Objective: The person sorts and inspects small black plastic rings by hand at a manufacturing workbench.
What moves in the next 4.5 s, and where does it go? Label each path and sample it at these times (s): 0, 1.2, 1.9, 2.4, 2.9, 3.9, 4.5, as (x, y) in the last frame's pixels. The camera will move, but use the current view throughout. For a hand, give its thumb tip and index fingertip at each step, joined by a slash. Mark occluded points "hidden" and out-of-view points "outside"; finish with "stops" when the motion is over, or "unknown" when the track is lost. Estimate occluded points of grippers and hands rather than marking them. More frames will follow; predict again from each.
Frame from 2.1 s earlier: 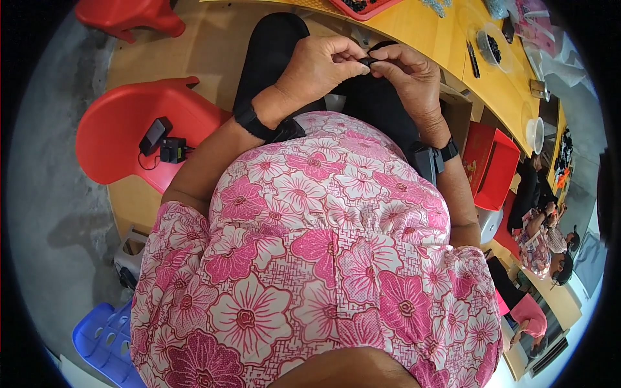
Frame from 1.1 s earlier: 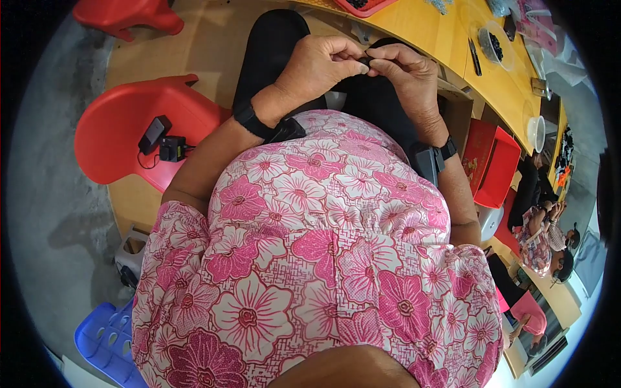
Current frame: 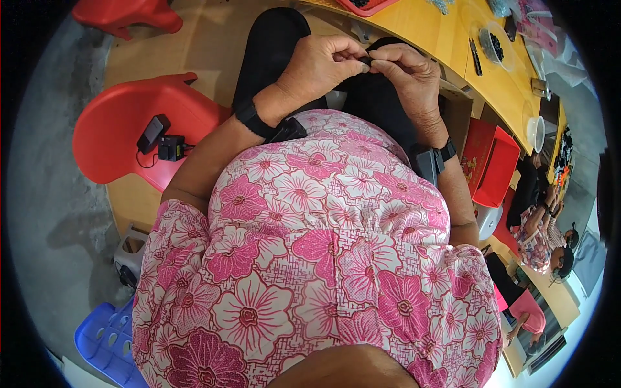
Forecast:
right hand: (377, 64)/(374, 56) (382, 62)/(376, 56) (384, 62)/(371, 48) (383, 57)/(369, 45) (380, 58)/(363, 56) (377, 58)/(361, 61) (368, 59)/(355, 58)

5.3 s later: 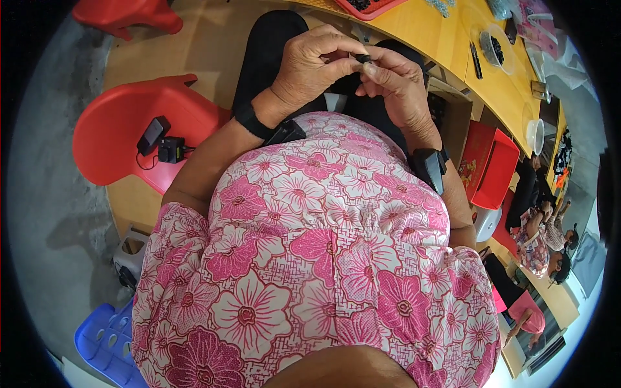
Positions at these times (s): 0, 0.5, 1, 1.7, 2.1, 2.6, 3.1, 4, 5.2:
right hand: (368, 66)/(359, 53) (364, 70)/(358, 54) (362, 73)/(358, 52) (376, 66)/(359, 63) (374, 62)/(356, 63) (374, 59)/(358, 61) (377, 59)/(372, 51) (378, 59)/(373, 54) (371, 58)/(366, 73)

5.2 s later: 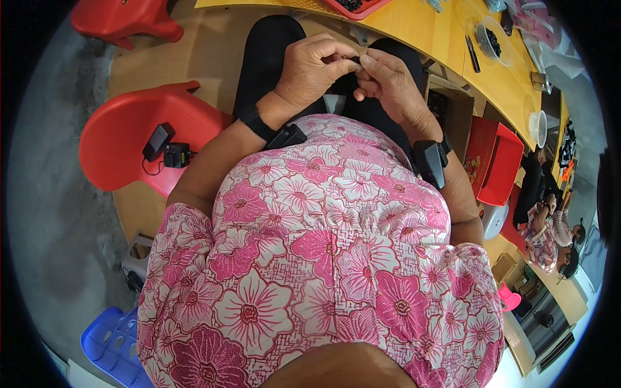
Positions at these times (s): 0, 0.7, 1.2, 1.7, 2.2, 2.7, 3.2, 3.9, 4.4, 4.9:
black plastic ring assembly: (356, 60) (362, 57) (367, 54) (363, 59) (403, 48) (437, 42) (464, 40) hidden hidden hidden
left hand: (354, 66)/(352, 56) (366, 61)/(367, 52) (365, 64)/(370, 48) (360, 63)/(364, 54) (365, 55)/(375, 50) (359, 53)/(366, 47) (312, 59)/(324, 54) (326, 60)/(337, 55) unknown
right hand: (365, 57)/(361, 73) (359, 60)/(347, 65) (381, 49)/(363, 55) (379, 53)/(365, 64) (363, 57)/(351, 63) (370, 52)/(355, 58) (475, 38)/(460, 36) outside outside outside

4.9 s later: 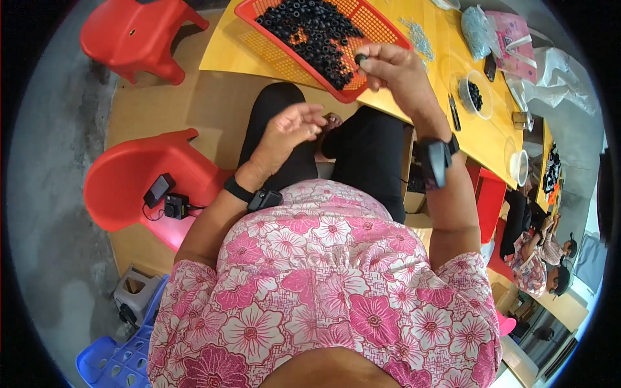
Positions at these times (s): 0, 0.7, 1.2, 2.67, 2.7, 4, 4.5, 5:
black plastic ring: (361, 59) (368, 130) (346, 125) (323, 126) (323, 126) (319, 125) (343, 118) (359, 134)
small silver metal spring: hidden hidden hidden (425, 69) (425, 69) (410, 72) (401, 85) (366, 134)
left hand: (316, 127)/(323, 111) (364, 137)/(373, 119) (346, 133)/(345, 126) (323, 133)/(324, 127) (323, 133)/(324, 127) (320, 132)/(320, 126) (341, 127)/(342, 119) (357, 140)/(354, 131)
right hand: (363, 63)/(355, 55) (383, 125)/(367, 130) (365, 115)/(359, 127) (428, 71)/(428, 69) (426, 71)/(426, 68) (411, 75)/(412, 72) (403, 88)/(406, 84) (371, 136)/(376, 129)

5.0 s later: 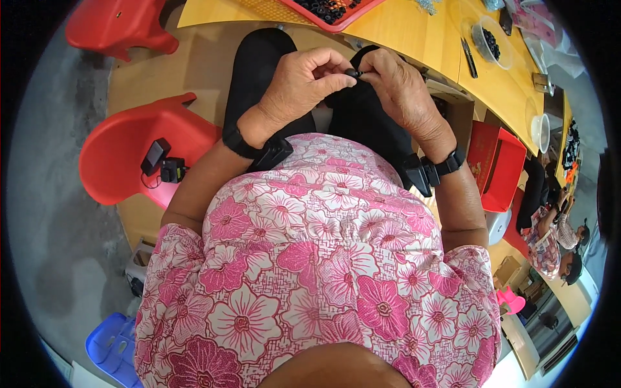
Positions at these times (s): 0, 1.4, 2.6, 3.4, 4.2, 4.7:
black plastic ring: (352, 74) (317, 71) (333, 60) (339, 86) (327, 49) (339, 55)
small black plastic insert: hidden hidden (366, 46) (317, 110) (326, 80) hidden
left hand: (351, 81)/(347, 71) (314, 77)/(316, 70) (327, 66)/(333, 57) (332, 87)/(340, 95) (312, 46)/(340, 49) (324, 51)/(348, 54)
right hand: (367, 76)/(371, 67) outside (376, 49)/(368, 34) (371, 84)/(362, 80) (327, 90)/(332, 77) (331, 86)/(333, 72)

